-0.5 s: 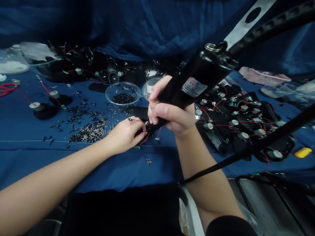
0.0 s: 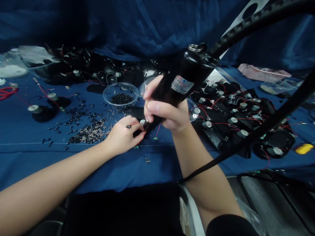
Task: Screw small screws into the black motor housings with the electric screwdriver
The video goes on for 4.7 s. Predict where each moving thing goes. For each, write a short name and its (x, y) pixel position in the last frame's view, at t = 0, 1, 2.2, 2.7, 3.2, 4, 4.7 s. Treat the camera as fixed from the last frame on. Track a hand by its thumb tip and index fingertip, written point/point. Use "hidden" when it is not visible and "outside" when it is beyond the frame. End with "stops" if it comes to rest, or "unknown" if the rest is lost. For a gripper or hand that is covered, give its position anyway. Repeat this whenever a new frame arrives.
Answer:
black electric screwdriver: (177, 85) (181, 86) (173, 88) (172, 86) (170, 81) (188, 85) (173, 92)
black motor housing with red wires: (142, 128) (141, 128) (141, 127) (139, 127) (137, 127) (128, 126) (131, 127)
left hand: (145, 130)/(143, 130) (145, 129)/(143, 129) (144, 131)/(142, 131) (143, 130)/(143, 131) (143, 130)/(143, 131) (131, 132)/(135, 130) (135, 132)/(139, 132)
right hand: (145, 105)/(147, 99) (150, 108)/(148, 100) (145, 99)/(149, 97) (140, 92)/(150, 96) (145, 85)/(152, 89) (179, 83)/(174, 82) (158, 94)/(157, 91)

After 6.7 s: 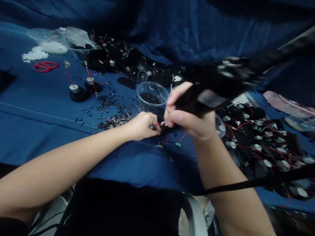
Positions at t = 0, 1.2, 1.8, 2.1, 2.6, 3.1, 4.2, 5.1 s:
black electric screwdriver: (204, 97) (220, 115) (218, 114) (215, 114) (218, 114) (220, 113) (229, 116) (232, 119)
small screw: hidden hidden hidden hidden hidden hidden (147, 106) (167, 124)
left hand: (159, 132)/(160, 133) (138, 115)/(142, 118) (115, 111)/(117, 114) (114, 115)/(119, 115) (122, 119)/(127, 123) (120, 119)/(123, 124) (147, 109)/(145, 109) (166, 125)/(165, 124)
right hand: (173, 114)/(174, 102) (212, 112)/(208, 105) (221, 107)/(213, 103) (214, 107)/(209, 104) (213, 110)/(209, 105) (213, 110)/(209, 105) (258, 104)/(235, 103) (264, 108)/(238, 105)

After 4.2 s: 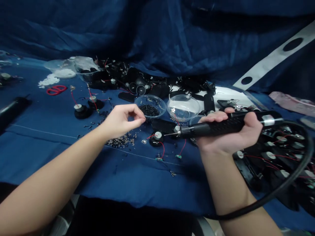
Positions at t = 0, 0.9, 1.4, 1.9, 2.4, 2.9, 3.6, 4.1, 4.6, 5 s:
black electric screwdriver: (227, 126) (230, 129) (234, 129) (232, 129) (224, 125) (226, 126) (234, 124) (236, 125) (234, 124) (248, 125)
black motor housing with red wires: (157, 139) (157, 139) (157, 139) (157, 139) (157, 139) (157, 139) (157, 139) (164, 147) (162, 150) (164, 151)
flat black cover plate: (127, 97) (127, 97) (127, 97) (127, 99) (127, 100) (107, 96) (131, 154) (143, 143) (144, 149) (149, 149)
small screw: (145, 119) (164, 136) (164, 134) (165, 134) (167, 131) (164, 134) (169, 130) (168, 130) (169, 131) hidden
left hand: (144, 122)/(142, 123) (163, 138)/(162, 137) (162, 136)/(162, 135) (132, 102)/(136, 98) (138, 102)/(136, 100) (120, 70)/(123, 84) (149, 146)/(153, 135) (145, 151)/(157, 136) (150, 157)/(160, 148) (155, 158)/(160, 148)
right hand: (254, 113)/(231, 112) (262, 116)/(233, 114) (269, 116)/(236, 115) (262, 118)/(235, 115) (258, 110)/(231, 114) (257, 112)/(231, 114) (268, 111)/(240, 112) (270, 110)/(240, 112) (269, 110)/(240, 112) (280, 115)/(244, 111)

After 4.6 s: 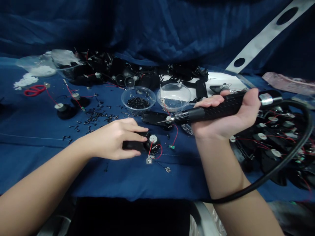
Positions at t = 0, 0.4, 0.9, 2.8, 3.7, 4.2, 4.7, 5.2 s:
black electric screwdriver: (224, 109) (237, 108) (224, 110) (191, 163) (189, 156) stops
black motor housing with red wires: (152, 143) (155, 144) (159, 144) (152, 145) stops
flat black cover plate: (134, 144) (140, 143) (147, 144) hidden hidden hidden hidden hidden
clipboard with paper form: outside outside outside outside (54, 216) (71, 174) (61, 171) (61, 171)
clear pen with black cap: hidden hidden hidden outside outside outside (111, 157) (110, 141)
left hand: (140, 151)/(150, 141) (146, 151)/(151, 141) (154, 151)/(155, 141) (23, 191)/(23, 191) (37, 199)/(36, 213) (62, 171)/(58, 174) (68, 181)/(76, 178) (67, 172)/(69, 168)
right hand: (257, 89)/(229, 94) (269, 93)/(231, 93) (280, 96)/(213, 96) (204, 158)/(178, 149) outside/(103, 229) (133, 195)/(129, 173) (88, 162)/(97, 158) (61, 146)/(65, 148)

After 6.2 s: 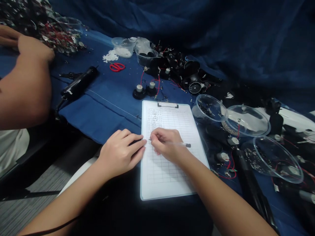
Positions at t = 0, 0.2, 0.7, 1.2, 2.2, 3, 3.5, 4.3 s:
clear pen with black cap: (171, 142) (170, 140) (173, 144) (172, 144) (178, 147) stops

